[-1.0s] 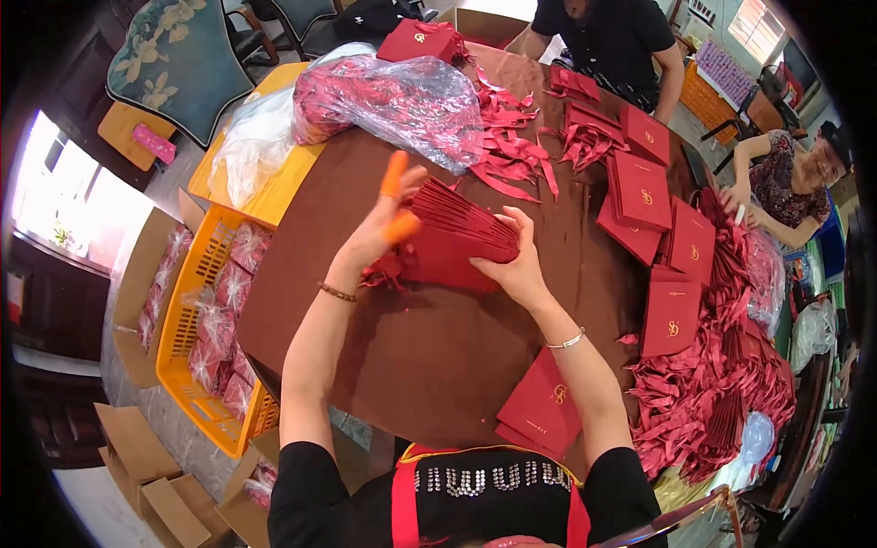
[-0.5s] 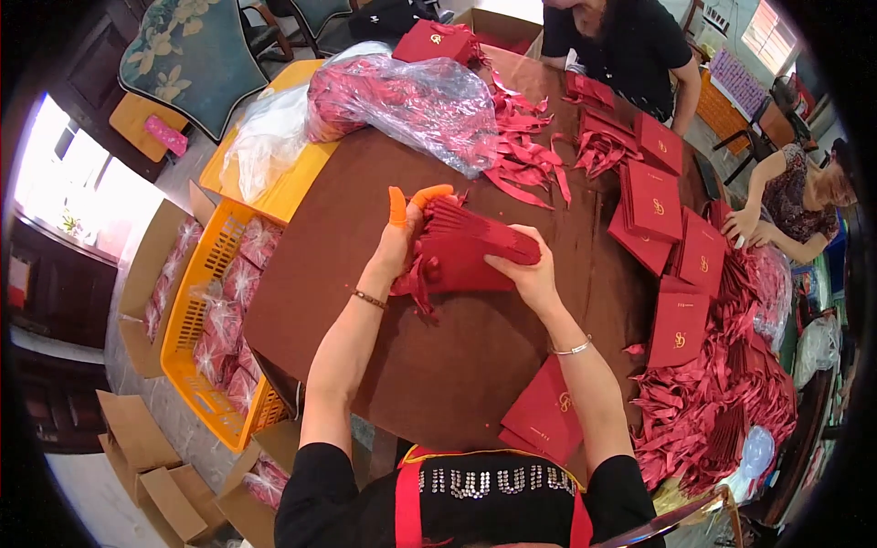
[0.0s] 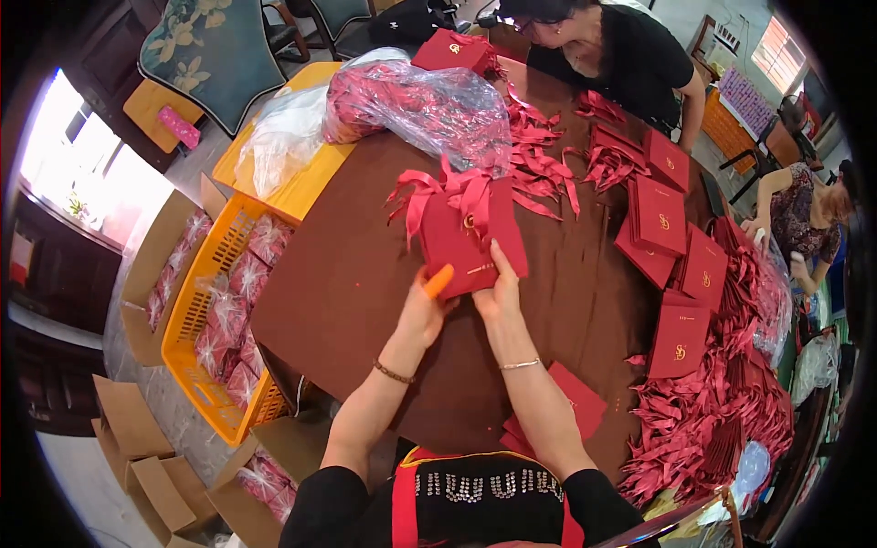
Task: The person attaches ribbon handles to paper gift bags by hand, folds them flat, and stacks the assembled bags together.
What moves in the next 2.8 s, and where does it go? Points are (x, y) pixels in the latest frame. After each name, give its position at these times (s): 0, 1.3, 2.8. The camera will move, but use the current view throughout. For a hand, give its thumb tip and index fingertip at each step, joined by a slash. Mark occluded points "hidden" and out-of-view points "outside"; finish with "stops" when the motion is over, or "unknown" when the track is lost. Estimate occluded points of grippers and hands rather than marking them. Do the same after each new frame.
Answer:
stack of red gift bags with ribbon handles: (470, 236) (430, 305) (364, 174)
left hand: (446, 271)/(441, 260) (412, 282)/(410, 258) (395, 146)/(372, 116)
right hand: (489, 244)/(491, 230) (499, 235)/(502, 229) (489, 285)/(489, 282)

